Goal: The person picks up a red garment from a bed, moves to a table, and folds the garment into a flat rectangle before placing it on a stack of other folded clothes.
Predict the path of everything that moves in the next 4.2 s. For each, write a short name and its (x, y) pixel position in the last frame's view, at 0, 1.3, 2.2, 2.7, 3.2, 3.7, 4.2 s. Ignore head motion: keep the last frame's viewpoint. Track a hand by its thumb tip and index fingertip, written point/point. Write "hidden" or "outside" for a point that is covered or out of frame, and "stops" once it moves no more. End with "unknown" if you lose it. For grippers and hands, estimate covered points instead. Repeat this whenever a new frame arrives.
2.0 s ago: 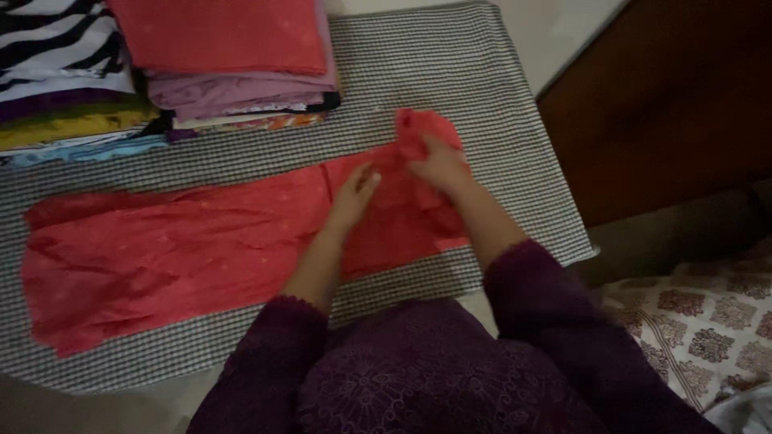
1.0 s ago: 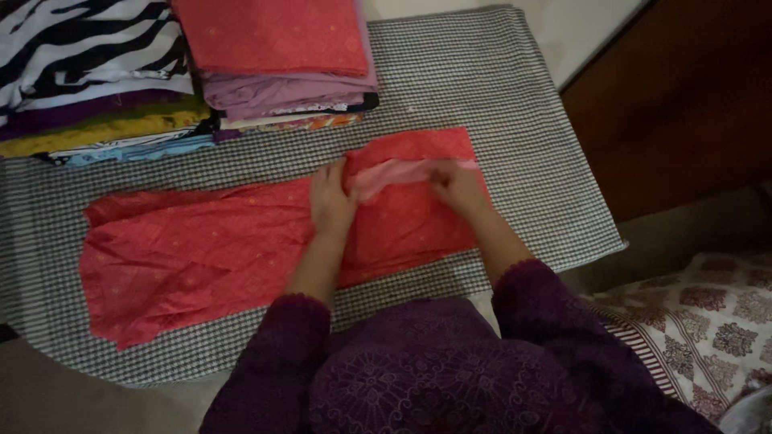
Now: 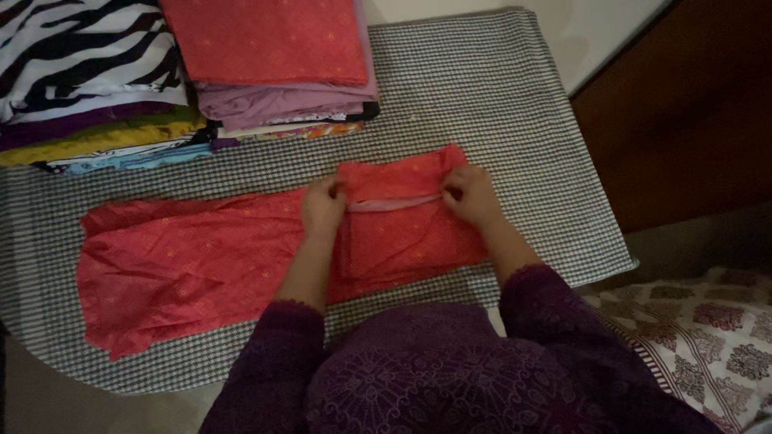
red patterned garment: (280, 246) (275, 249) (283, 248) (286, 242) (289, 246) (317, 240) (391, 219)
left hand: (340, 194)/(340, 179) (320, 185)/(329, 184) (374, 217)/(365, 213) (400, 215)/(375, 176) (386, 234)/(363, 199) (408, 231)/(380, 196) (479, 222)/(462, 183)
right hand: (445, 196)/(447, 188) (444, 189)/(449, 160) (457, 185)/(459, 181) (411, 204)/(425, 163) (459, 189)/(482, 181) (482, 160)/(483, 154) (538, 130)/(534, 121)

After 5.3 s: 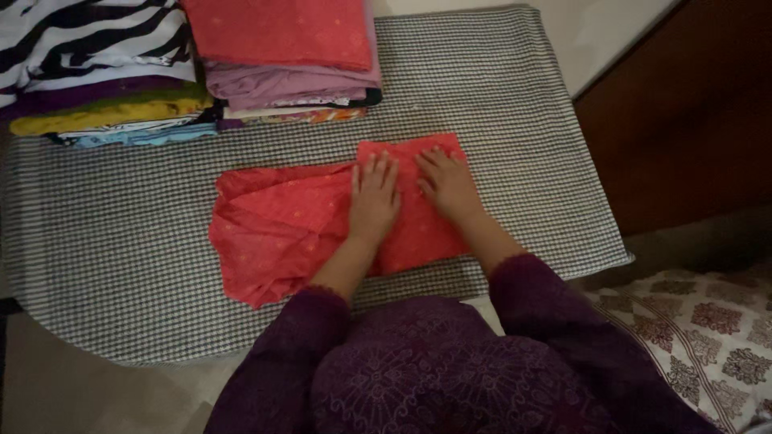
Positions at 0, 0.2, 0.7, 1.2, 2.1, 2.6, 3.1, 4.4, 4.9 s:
red patterned garment: (343, 217) (343, 217) (341, 220) (347, 217) (363, 203) (369, 200) (363, 204) (362, 201) (358, 197)
left hand: (391, 193)/(389, 160) (400, 196)/(381, 169) (397, 199)/(378, 169) (397, 196)/(377, 167) (321, 172)/(314, 163) (312, 180)/(288, 161) (359, 210)/(328, 174) (359, 212)/(332, 175) (350, 215)/(324, 186)
right hand: (421, 183)/(420, 158) (416, 186)/(427, 152) (431, 165)/(443, 141) (448, 193)/(446, 179) (357, 180)/(369, 133) (322, 235)/(319, 205) (362, 198)/(376, 157) (363, 200)/(380, 158) (369, 206)/(382, 166)

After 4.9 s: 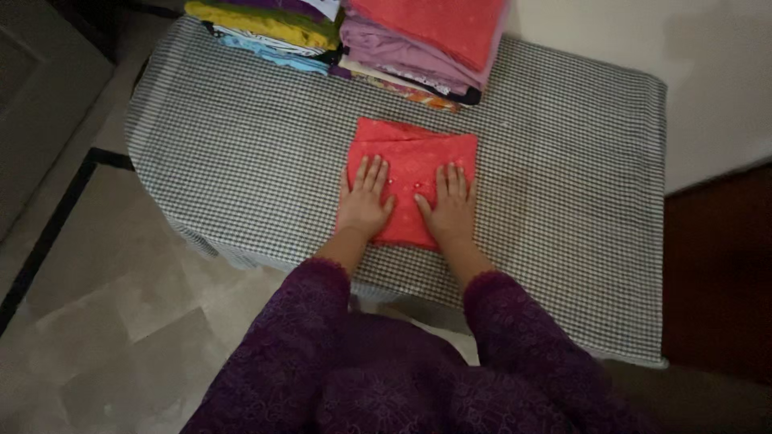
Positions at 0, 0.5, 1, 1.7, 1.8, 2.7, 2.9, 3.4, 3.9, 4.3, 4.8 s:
left hand: (395, 197)/(383, 162) (396, 199)/(387, 162) (395, 201)/(388, 164) (402, 145)/(399, 134) (406, 136)/(408, 129) (406, 120)/(401, 122) (405, 128)/(394, 124) (387, 126)/(379, 124) (361, 135)/(353, 133) (345, 125)/(344, 123) (379, 161)/(353, 153)
right hand: (415, 197)/(443, 166) (420, 198)/(446, 169) (421, 198)/(447, 170) (420, 201)/(446, 170) (420, 201)/(446, 169) (457, 149)/(460, 143) (466, 143)/(467, 138) (416, 181)/(452, 147) (418, 185)/(457, 154) (413, 183)/(453, 152) (444, 174)/(481, 158)

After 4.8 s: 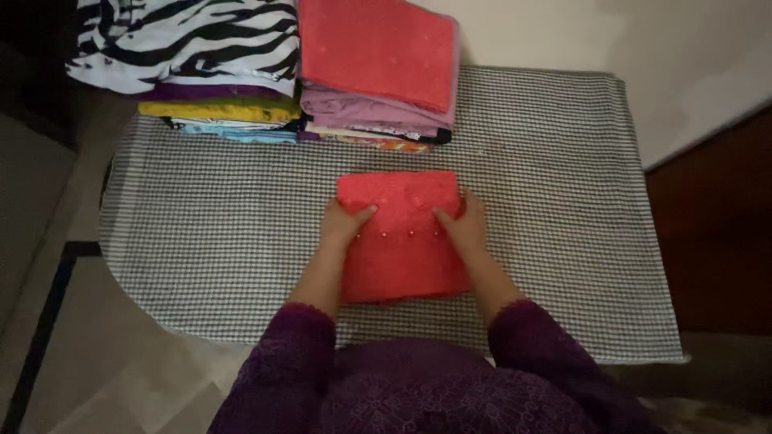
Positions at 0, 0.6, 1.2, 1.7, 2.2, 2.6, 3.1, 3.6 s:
red patterned garment: (402, 236) (401, 210) (391, 226) (398, 230) (411, 157) (394, 34) (381, 50) (389, 60)
left hand: (370, 210)/(343, 205) (381, 220)/(398, 251) (323, 207)/(351, 207) (366, 223)/(345, 199) (369, 156)/(353, 125) (353, 39)/outside (374, 9)/outside (385, 38)/outside
right hand: (435, 211)/(467, 188) (421, 203)/(419, 182) (440, 253)/(442, 253) (438, 232)/(461, 215) (453, 170)/(465, 134) (449, 51)/(461, 8) (404, 33)/outside (396, 49)/(414, 19)

